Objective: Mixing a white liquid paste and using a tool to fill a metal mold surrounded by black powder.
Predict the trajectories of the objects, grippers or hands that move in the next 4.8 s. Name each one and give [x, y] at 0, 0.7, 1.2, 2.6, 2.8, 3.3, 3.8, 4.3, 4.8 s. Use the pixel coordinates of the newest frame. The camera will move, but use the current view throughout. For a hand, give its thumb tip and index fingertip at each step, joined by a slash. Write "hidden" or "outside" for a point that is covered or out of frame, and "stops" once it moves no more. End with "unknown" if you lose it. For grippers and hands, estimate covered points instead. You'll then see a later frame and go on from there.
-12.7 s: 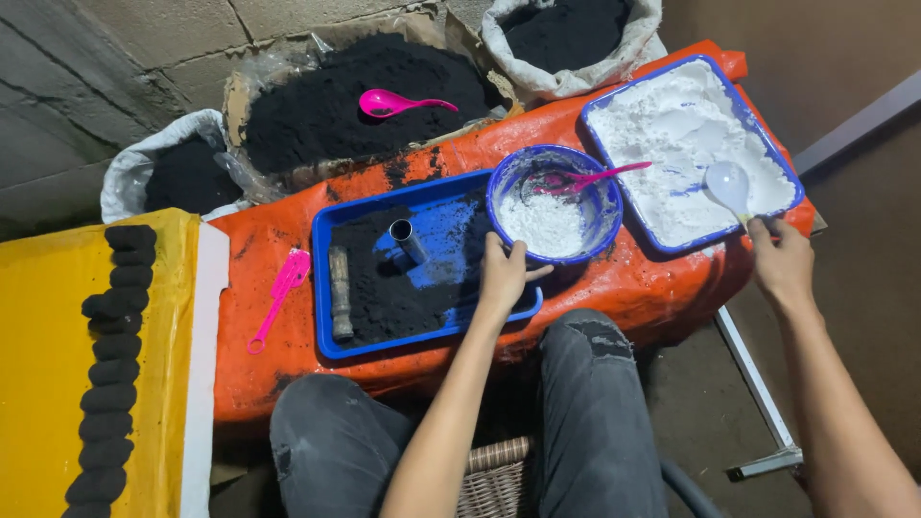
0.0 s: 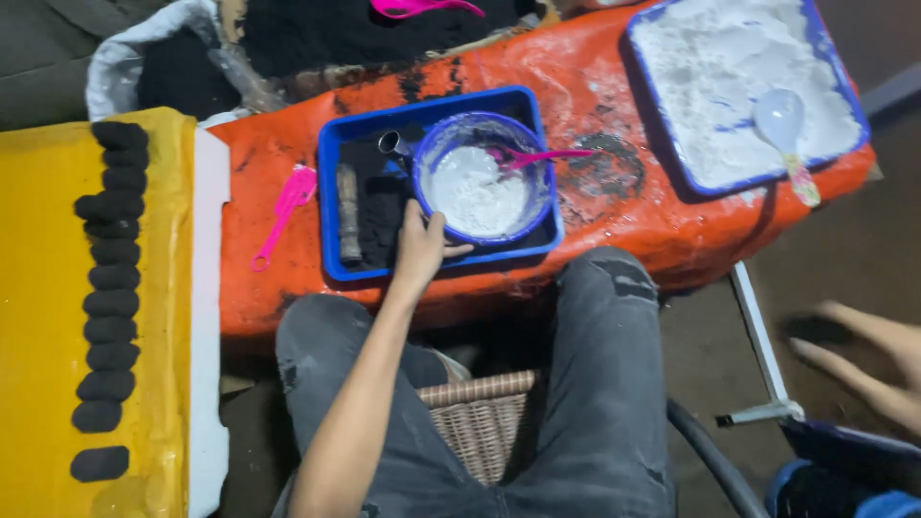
round blue mixing bowl: [484, 178] [472, 173] [469, 163] [469, 168] [470, 169] [468, 164] stops
pink spoon with stained head: [530, 158] [525, 160] [521, 132] [483, 138] [480, 162] [500, 166] [521, 159] [513, 191] [476, 152]
left hand: [440, 212]/[435, 219] [428, 203]/[425, 200] [412, 179]/[415, 168] [411, 166]/[412, 177] stops
right hand: [800, 350]/[778, 331] [543, 166]/[545, 140] [548, 147]/[552, 138] [493, 137]/[507, 141] [494, 166]/[495, 152] [530, 158]/[515, 154] [549, 157]/[563, 173] [520, 198]/[530, 204] [494, 159]/[492, 158]

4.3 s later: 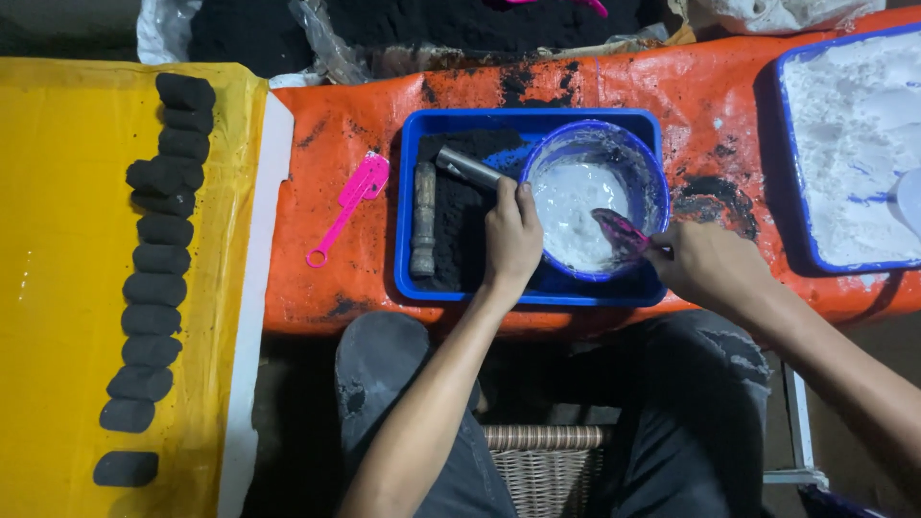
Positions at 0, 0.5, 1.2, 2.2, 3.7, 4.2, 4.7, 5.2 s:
pink spoon with stained head: [636, 237] [602, 185] [595, 233] [615, 235] [605, 183] [602, 170] [606, 238] [621, 200]
left hand: [525, 189]/[528, 201] [521, 183]/[522, 192] [518, 185]/[517, 192] [519, 189]/[518, 196] [519, 184]/[519, 194] [512, 184]/[516, 194] [506, 184]/[510, 192] [515, 183]/[519, 191]
right hand: [648, 250]/[650, 254] [627, 200]/[618, 194] [634, 257]/[614, 236] [660, 248]/[633, 225] [622, 202]/[615, 191] [615, 185]/[613, 190] [642, 254]/[631, 243] [630, 218]/[636, 224]

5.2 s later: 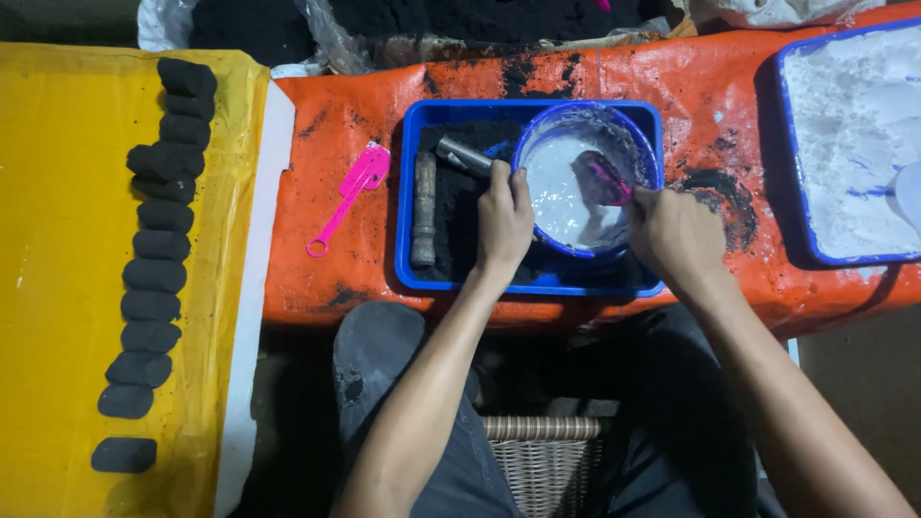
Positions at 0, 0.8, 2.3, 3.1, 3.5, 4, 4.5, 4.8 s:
round blue mixing bowl: [586, 180] [584, 182] [569, 169] [580, 175] stops
pink spoon with stained head: [620, 190] [634, 183] [561, 204] [617, 152] [598, 222] [603, 158] [567, 196] [607, 216]
left hand: [516, 173]/[519, 181] [512, 172]/[514, 180] [495, 170]/[494, 173] [516, 171]/[514, 175] [512, 173]/[512, 178] [502, 170]/[504, 177] stops
right hand: [630, 208]/[635, 215] [653, 202]/[656, 200] [579, 219]/[574, 208] [667, 170]/[639, 146] [612, 237]/[605, 227] [617, 178]/[616, 171] [582, 205]/[578, 203] [622, 220]/[635, 214]

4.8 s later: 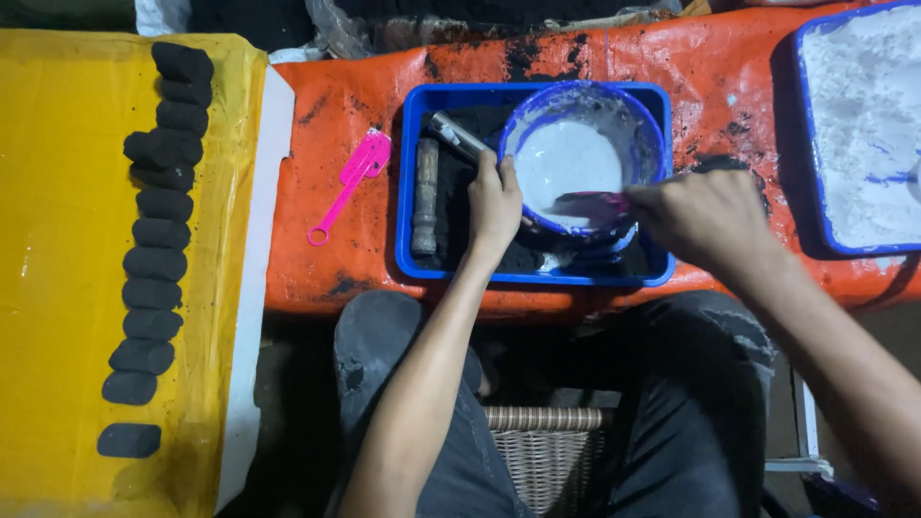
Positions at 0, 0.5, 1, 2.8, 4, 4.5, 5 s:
round blue mixing bowl: [581, 161] [588, 162] [588, 164] [595, 164] stops
pink spoon with stained head: [613, 203] [587, 158] [670, 144] [646, 171] stops
white plastic ladle: hidden hidden hidden hidden outside [634, 146] [624, 158]
left hand: [507, 161]/[504, 168] [516, 162]/[513, 168] [511, 161]/[510, 166] [521, 173]/[519, 182] [533, 168]/[528, 180] stops
right hand: [629, 207]/[642, 201] [605, 178]/[600, 172] [695, 163]/[687, 150] unknown

